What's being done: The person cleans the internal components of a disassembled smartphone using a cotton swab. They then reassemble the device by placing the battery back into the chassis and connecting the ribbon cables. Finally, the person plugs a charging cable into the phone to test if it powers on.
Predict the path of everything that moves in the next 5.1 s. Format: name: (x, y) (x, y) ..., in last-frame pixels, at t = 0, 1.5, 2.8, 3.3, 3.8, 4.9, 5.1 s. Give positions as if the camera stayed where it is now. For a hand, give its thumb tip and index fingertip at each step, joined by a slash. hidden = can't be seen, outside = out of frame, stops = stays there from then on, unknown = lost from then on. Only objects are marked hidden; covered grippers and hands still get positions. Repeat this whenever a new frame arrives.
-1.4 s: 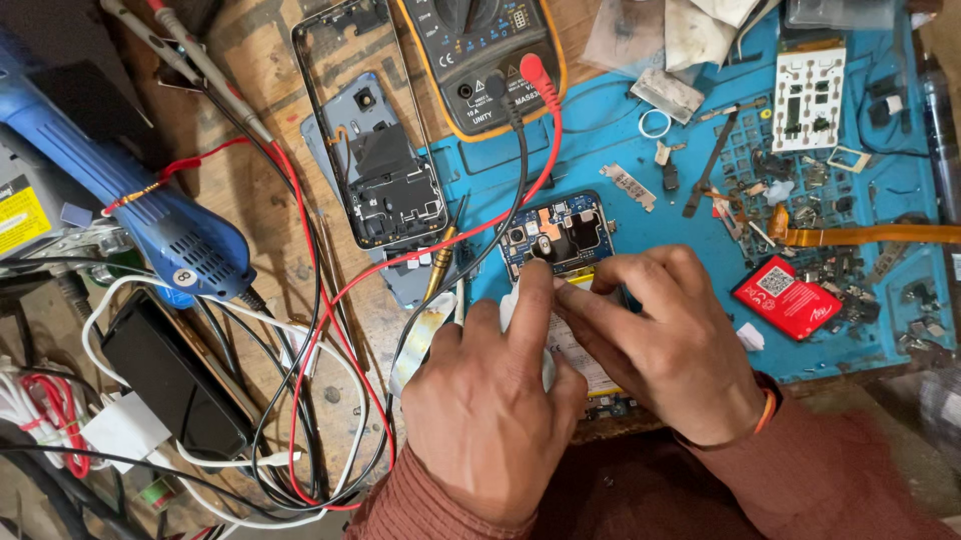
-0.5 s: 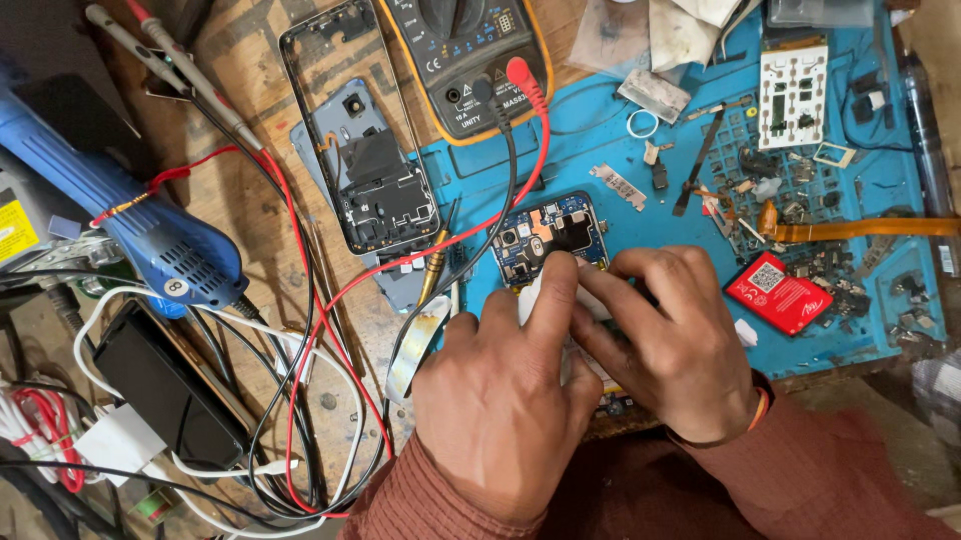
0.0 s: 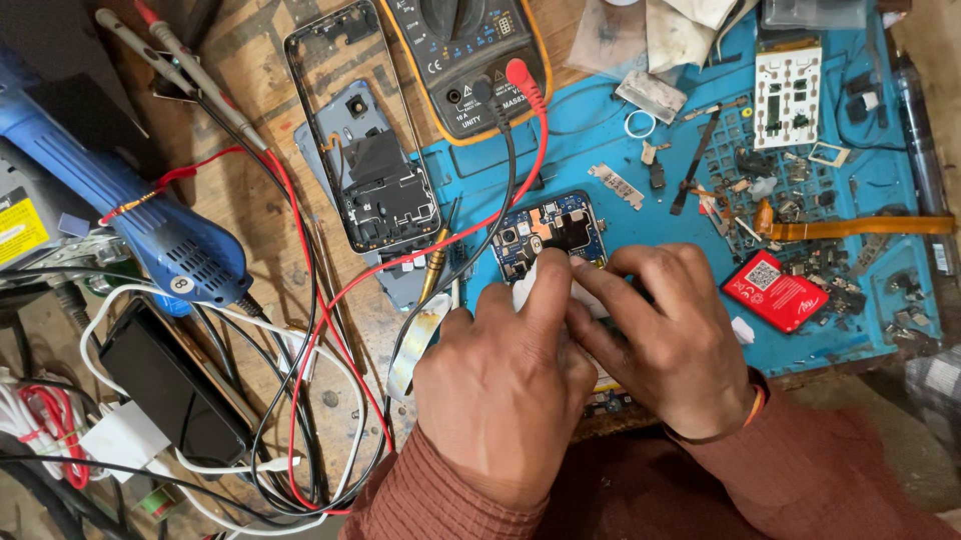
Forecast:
clear spray bottle with white nozzle: (529, 300) (548, 284) outside hidden hidden hidden hidden
white and teal toothbrush: (459, 312) (459, 312) (459, 312) (459, 312) (459, 312) (470, 376) (479, 392)
left hand: (569, 348)/(557, 249) (571, 337)/(575, 240) unknown
right hand: (576, 305)/(581, 259) (582, 313)/(598, 246) (596, 336)/(610, 310) (594, 314)/(605, 288) (587, 312)/(596, 297) (547, 359)/(544, 291) (543, 363)/(541, 295)

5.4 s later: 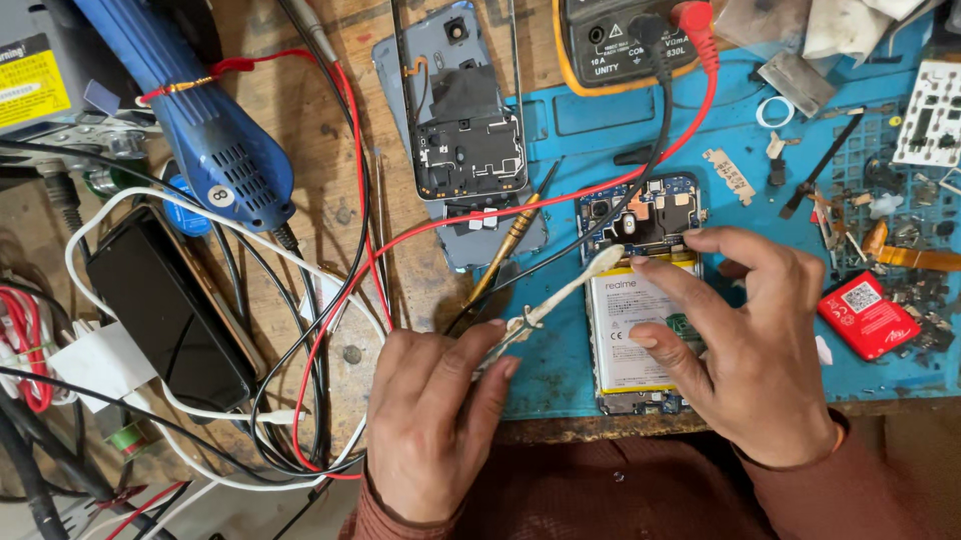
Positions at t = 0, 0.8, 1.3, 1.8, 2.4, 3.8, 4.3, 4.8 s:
white and teal toothbrush: (526, 324) (522, 288) (530, 281) (537, 283) (542, 277) (558, 279) (569, 280) (546, 276)
left hand: (502, 363)/(489, 327) (486, 313)/(485, 268) (489, 312)/(492, 267) (506, 307)/(503, 260) (512, 302)/(516, 254) (536, 305)/(540, 260) (538, 309)/(546, 265) (526, 299)/(527, 258)
right hand: (632, 331)/(645, 264) (630, 324)/(652, 261) (633, 324)/(659, 263) (638, 315)/(671, 247) (643, 308)/(690, 245) (649, 298)/(715, 241) (644, 297)/(731, 220) (645, 301)/(703, 241)

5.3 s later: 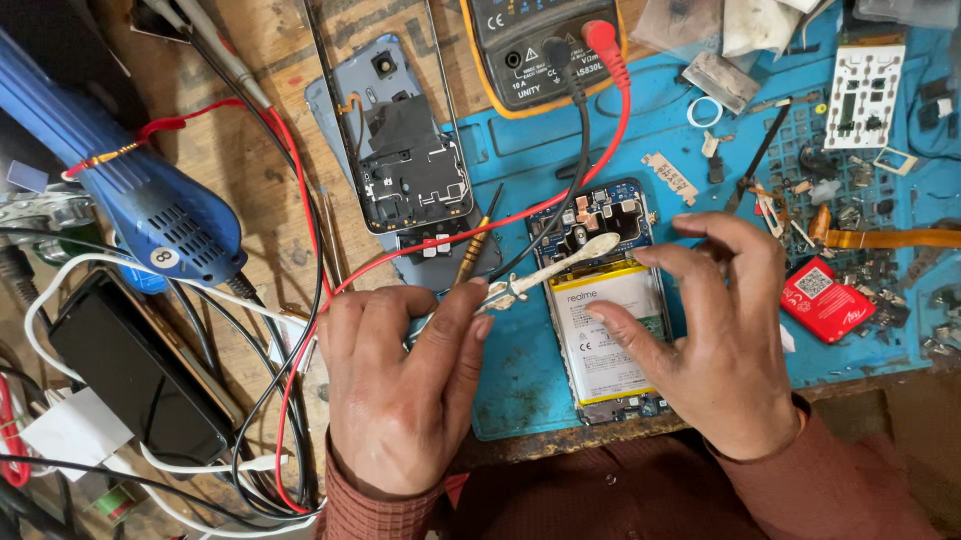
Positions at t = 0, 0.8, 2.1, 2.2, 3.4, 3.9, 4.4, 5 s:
white and teal toothbrush: (510, 289) (527, 282) (539, 299) (514, 305) (447, 330) (498, 307) (468, 319) (497, 293)
left hand: (483, 323)/(476, 279) (500, 317)/(498, 271) (494, 340)/(493, 293) (478, 343)/(476, 297) (426, 367)/(418, 325) (472, 338)/(473, 294) (434, 350)/(427, 312) (473, 325)/(469, 284)
right hand: (597, 310)/(651, 251) (602, 310)/(657, 259) (608, 303)/(684, 223) (608, 303)/(683, 223) (602, 303)/(660, 229) (602, 301)/(660, 227) (604, 301)/(645, 234) (602, 307)/(630, 254)

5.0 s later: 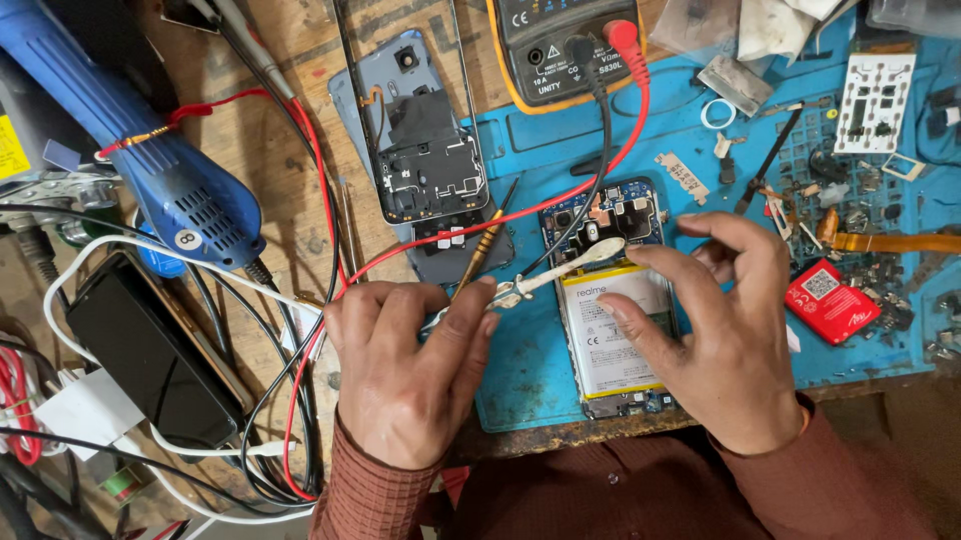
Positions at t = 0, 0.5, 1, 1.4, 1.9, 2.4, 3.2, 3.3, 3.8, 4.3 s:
white and teal toothbrush: (514, 289) (519, 285) (534, 281) (519, 278) (533, 274) (496, 300) (500, 299) (485, 305) (469, 314) (427, 351)
left hand: (488, 321)/(487, 280) (489, 320)/(493, 273) (498, 318)/(505, 274) (493, 316)/(493, 270) (507, 308)/(515, 258) (461, 334)/(461, 288) (462, 339)/(462, 292) (459, 340)/(460, 292) (437, 357)/(434, 311) (411, 386)/(399, 351)
right hand: (614, 308)/(643, 256) (613, 306)/(650, 255) (611, 301)/(665, 243) (612, 304)/(660, 248) (612, 303)/(663, 251) (609, 306)/(639, 247) (605, 315)/(618, 267) (604, 316)/(619, 267) (606, 310)/(624, 260) (605, 313)/(629, 254)

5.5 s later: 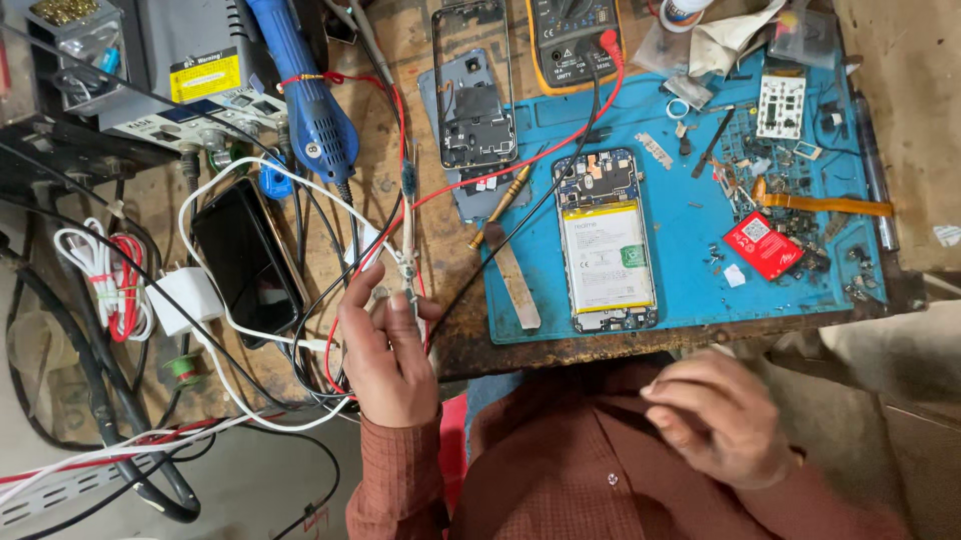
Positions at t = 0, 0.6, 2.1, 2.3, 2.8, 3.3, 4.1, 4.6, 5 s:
white and teal toothbrush: (407, 252) (391, 183) (416, 154) stops
thin flat metal pry strip: (512, 278) (512, 278) (522, 310) (514, 295) (495, 258) (478, 224) (475, 256) stops
left hand: (399, 301)/(378, 274) (418, 212)/(392, 183) (517, 279)/(489, 251) (525, 282)/(484, 250) (500, 274)/(480, 251) (480, 270)/(465, 236) (628, 336)/(552, 261) (648, 322)/(563, 241) (631, 328)/(523, 235)
right hand: (647, 406)/(656, 381) (608, 385)/(602, 345) (608, 332)/(640, 250) (592, 331)/(639, 232) (589, 323)/(638, 223) (591, 328)/(641, 231) (653, 288)/(672, 233) (681, 284)/(696, 232) (666, 257)/(638, 233)

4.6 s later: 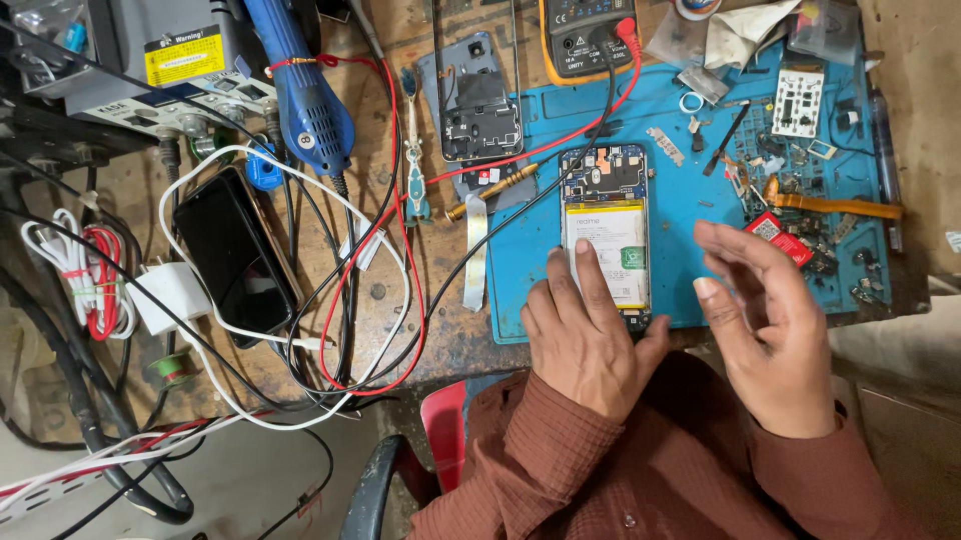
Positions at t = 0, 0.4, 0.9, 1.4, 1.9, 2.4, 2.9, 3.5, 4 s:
opened smartphone with exposed battery: (607, 240) (603, 245) (621, 238) (629, 239) (625, 244) (622, 248) (625, 239) (619, 245) (617, 246)
left hand: (660, 324)/(574, 241) (647, 333)/(533, 235) (600, 240)/(535, 173) (604, 210)/(573, 166) (608, 196)/(596, 168) (605, 197)/(591, 173) (604, 204)/(592, 167) (605, 205)/(609, 176) (604, 205)/(609, 182)
right hand: (699, 286)/(715, 231) (683, 257)/(651, 230) (642, 233)/(623, 211) (647, 240)/(629, 216) (641, 252)/(627, 222) (639, 250)/(623, 223) (640, 245)/(623, 220) stops

